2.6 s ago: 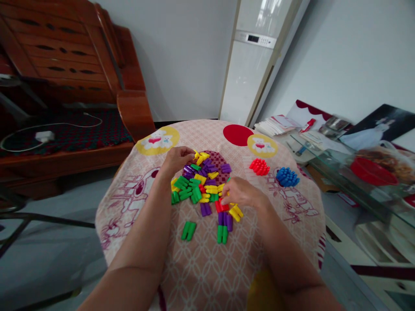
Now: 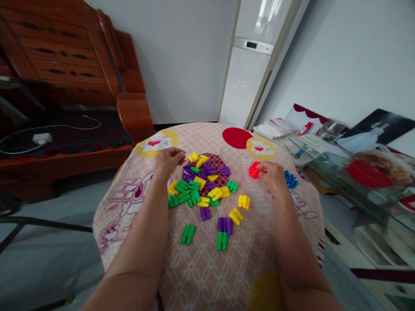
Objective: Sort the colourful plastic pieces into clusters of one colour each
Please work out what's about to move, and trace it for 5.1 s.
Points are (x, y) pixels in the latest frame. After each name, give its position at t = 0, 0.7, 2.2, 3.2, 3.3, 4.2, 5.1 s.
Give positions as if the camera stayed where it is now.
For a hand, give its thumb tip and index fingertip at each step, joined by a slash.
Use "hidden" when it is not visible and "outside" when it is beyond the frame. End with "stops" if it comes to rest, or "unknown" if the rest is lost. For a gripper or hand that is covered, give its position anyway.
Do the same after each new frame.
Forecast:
yellow plastic piece: (244, 201) (244, 201) (253, 187) (266, 187) (281, 185) (303, 200) (303, 200)
left hand: (184, 154)/(184, 154) (185, 155)/(184, 155) (185, 161)/(186, 160) stops
right hand: (261, 173)/(254, 170) (268, 171)/(263, 171) (253, 193)/(252, 188) (269, 187)/(268, 186) (283, 186)/(281, 185) (221, 195)/(221, 186) (233, 193)/(237, 191)

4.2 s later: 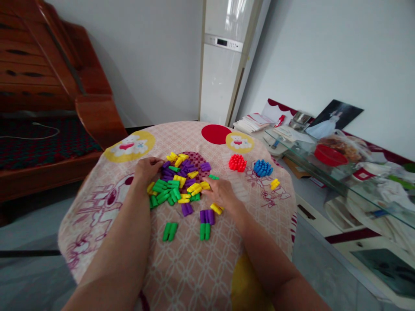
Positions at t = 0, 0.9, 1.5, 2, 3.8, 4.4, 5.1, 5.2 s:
yellow plastic piece: (205, 186) (211, 187) (210, 185) (217, 184) (272, 185) hidden hidden hidden
yellow plastic piece: (217, 208) (217, 208) (217, 208) (217, 208) (216, 208) (259, 184) stops
right hand: (203, 191)/(202, 182) (214, 187)/(218, 185) (206, 190)/(212, 189) (220, 187)/(220, 188) (217, 210)/(221, 209) (260, 185)/(260, 183) stops

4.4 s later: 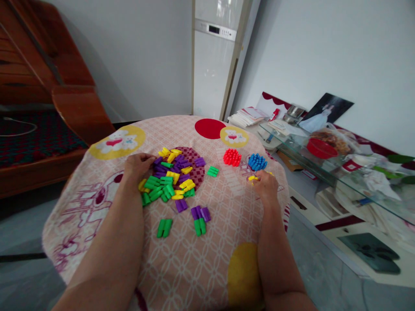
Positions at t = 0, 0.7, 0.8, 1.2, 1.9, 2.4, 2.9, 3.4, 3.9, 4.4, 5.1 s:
yellow plastic piece: (253, 178) (252, 176) (253, 175) (252, 174) (252, 173) (250, 174) (256, 180) (261, 177) stops
right hand: (255, 179)/(254, 176) (257, 180)/(256, 178) (257, 178)/(256, 177) (256, 173)/(256, 175) (255, 179)/(255, 183) (254, 173)/(254, 175) (257, 183)/(258, 186) (261, 180)/(264, 183) (263, 176)/(265, 177) (264, 175)/(265, 177) (190, 197)/(181, 188)

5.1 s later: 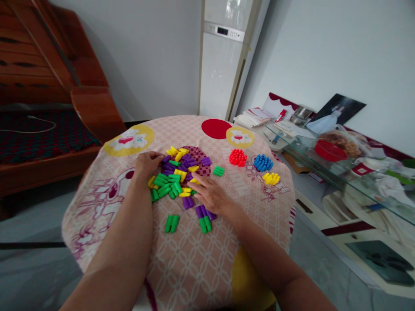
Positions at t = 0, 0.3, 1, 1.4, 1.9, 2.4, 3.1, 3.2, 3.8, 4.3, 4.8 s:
yellow plastic piece: (194, 181) (206, 186) (257, 176) (262, 178) (264, 177) hidden hidden hidden hidden hidden hidden
yellow plastic piece: hidden hidden hidden hidden hidden hidden hidden hidden (206, 179) (221, 178) (226, 210)
right hand: (196, 195)/(188, 186) (207, 190)/(205, 187) (262, 175)/(260, 176) (265, 178)/(266, 178) (267, 178)/(267, 178) (245, 175)/(245, 178) (236, 178)/(237, 182) (236, 178)/(236, 182) (215, 179)/(213, 173) (221, 178)/(218, 174) (258, 190)/(255, 189)

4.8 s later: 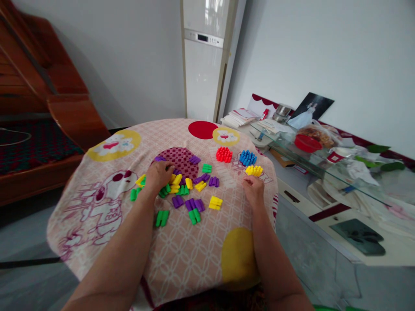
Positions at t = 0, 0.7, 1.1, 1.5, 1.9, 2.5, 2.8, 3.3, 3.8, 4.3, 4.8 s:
yellow plastic piece: (215, 203) (241, 187) (263, 177) (262, 174) (261, 174) (261, 174) hidden hidden hidden hidden hidden
yellow plastic piece: (176, 180) (176, 180) (176, 180) (176, 180) (176, 180) (176, 180) (176, 183) (221, 175) (258, 181) (259, 178) (260, 178)
left hand: (173, 167)/(174, 166) (173, 167)/(175, 166) (173, 167)/(174, 166) (173, 167)/(174, 166) (174, 167)/(175, 166) (167, 166)/(173, 163) (158, 164)/(164, 158) (164, 166)/(167, 163) stops
right hand: (243, 181)/(241, 181) (243, 189)/(244, 191) (266, 175)/(264, 176) (259, 178)/(260, 180) (258, 176)/(264, 176) (191, 185)/(190, 180) (181, 182)/(178, 180) (222, 181)/(224, 183) (256, 183)/(259, 184) (260, 180)/(263, 180) (256, 181)/(263, 184)

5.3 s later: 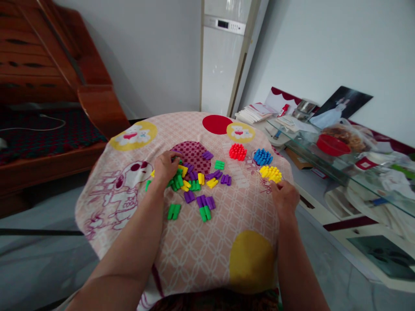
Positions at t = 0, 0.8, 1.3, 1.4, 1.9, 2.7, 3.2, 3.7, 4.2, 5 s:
yellow plastic piece: (183, 170) (192, 167) (231, 178) (232, 179) (260, 177) (265, 174) hidden hidden hidden hidden
yellow plastic piece: (156, 173) (156, 173) (156, 173) (156, 173) (156, 173) (161, 167) (164, 163) (230, 184) (236, 191) (266, 174)
left hand: (178, 159)/(182, 156) (193, 165)/(194, 164) (228, 180)/(229, 173) (230, 182)/(230, 176) (225, 177)/(224, 173) (168, 156)/(169, 155) (166, 165)/(165, 163) (227, 186)/(225, 184) (229, 195)/(233, 192) (226, 185)/(230, 183)
right hand: (271, 182)/(273, 188) (250, 191)/(251, 198) (227, 188)/(226, 191) (229, 188)/(227, 192) (261, 185)/(259, 190) (267, 186)/(266, 192) (256, 190)/(257, 198) (231, 190)/(233, 198) (235, 194)/(235, 199) (265, 175)/(265, 177)

